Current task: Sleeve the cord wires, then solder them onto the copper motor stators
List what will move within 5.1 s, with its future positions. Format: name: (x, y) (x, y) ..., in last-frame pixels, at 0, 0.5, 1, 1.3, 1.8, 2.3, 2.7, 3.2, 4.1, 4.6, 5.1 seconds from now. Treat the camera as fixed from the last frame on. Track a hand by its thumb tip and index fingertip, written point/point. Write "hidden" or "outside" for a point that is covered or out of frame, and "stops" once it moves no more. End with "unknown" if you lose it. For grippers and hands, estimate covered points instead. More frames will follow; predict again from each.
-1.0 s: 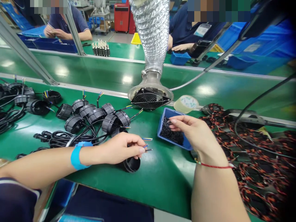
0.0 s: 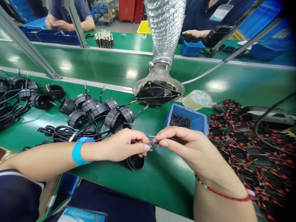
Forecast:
black round cap with cord wires: (135, 161) (135, 161) (135, 161) (135, 162) (135, 163) (134, 166) (83, 128) stops
bundle of black power cords: (65, 133) (65, 133) (65, 133) (65, 133) (65, 133) (65, 133) (65, 133) (78, 143) (58, 139) (67, 142) (75, 153)
clear plastic tie strip: (74, 135) (74, 135) (74, 135) (74, 135) (74, 135) (74, 135) (74, 135) (74, 135) (74, 135) (73, 134) (80, 134)
small black sleeve tube: (155, 144) (152, 145) (154, 144) (153, 144) (152, 147) (149, 150) (146, 153) (146, 153) hidden hidden hidden
left hand: (151, 149)/(148, 153) (151, 148)/(148, 152) (151, 148)/(147, 149) (151, 149)/(147, 150) (147, 160)/(145, 153) (144, 164)/(133, 159) (145, 149)/(137, 141) (58, 161)/(61, 131) (44, 138)/(50, 135) (64, 170)/(67, 161) (65, 131)/(65, 136)
right hand: (157, 141)/(155, 143) (155, 141)/(154, 144) (158, 136)/(156, 138) (155, 137)/(153, 140) (154, 144)/(154, 147) (151, 154)/(152, 160) (165, 132)/(160, 127) outside/(100, 201) (83, 124)/(88, 126) (83, 137)/(64, 130) (96, 141)/(83, 137)

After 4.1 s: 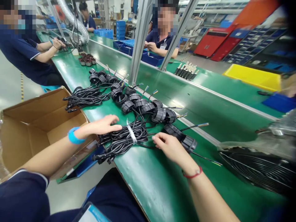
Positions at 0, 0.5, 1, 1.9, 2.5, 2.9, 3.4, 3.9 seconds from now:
bundle of black power cords: (126, 137) (138, 147) (136, 160) (133, 162) (129, 162) (135, 165) (147, 164) (150, 172)
clear plastic tie strip: (131, 133) (139, 141) (146, 146) (145, 140) (136, 137) (148, 147) (149, 140) (154, 153)
left hand: (123, 131)/(120, 128) (141, 179)/(140, 170) (143, 137)/(138, 141) (139, 143)/(141, 140) (135, 135)/(130, 135) (143, 141)/(138, 136) (147, 170)/(142, 145) (149, 173)/(150, 149)
right hand: (151, 137)/(153, 142) (151, 153)/(142, 137) (160, 165)/(153, 154) (147, 142)/(144, 144) (144, 138)/(140, 138) (155, 150)/(149, 147) (157, 130)/(158, 139) (154, 148)/(158, 145)

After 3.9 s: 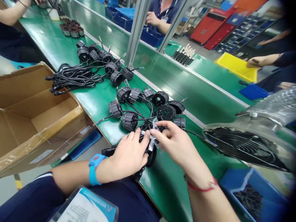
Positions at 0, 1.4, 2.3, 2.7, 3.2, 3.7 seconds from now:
bundle of black power cords: (146, 151) (146, 145) (128, 129) (129, 124) (131, 121) (125, 130)
clear plastic tie strip: (153, 134) (148, 138) (146, 118) (146, 118) (146, 118) (148, 111)
left hand: (145, 152)/(147, 131) (144, 149)/(142, 126) (158, 94)/(162, 77) (142, 156)/(144, 145) (136, 133)/(130, 110) (138, 108)/(132, 111)
right hand: (153, 129)/(155, 127) (155, 143)/(156, 150) (165, 176)/(157, 163) (161, 163)/(158, 168) (177, 150)/(170, 140) (144, 124)/(144, 124)

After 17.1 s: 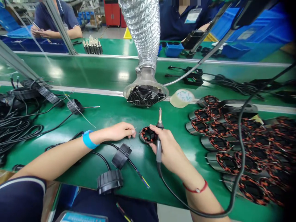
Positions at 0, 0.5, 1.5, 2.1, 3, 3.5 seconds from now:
black round cap with cord wires: (122, 156) (122, 156) (122, 156) (121, 151) (120, 142) (124, 141)
soldering iron: (159, 137) (151, 135) (151, 136) (161, 136) (158, 141) (159, 141)
thin solder wire: (83, 115) (89, 112) (92, 109) (89, 106) stops
left hand: (136, 133)/(134, 139) (142, 124)/(139, 129) (133, 140)/(130, 144) (143, 159)/(138, 159) (134, 138)/(131, 141) (141, 128)/(138, 130)
right hand: (153, 142)/(149, 128) (136, 140)/(144, 126) (138, 140)/(142, 127) (158, 143)/(154, 124) (144, 136)/(150, 125) (148, 135)/(156, 126)

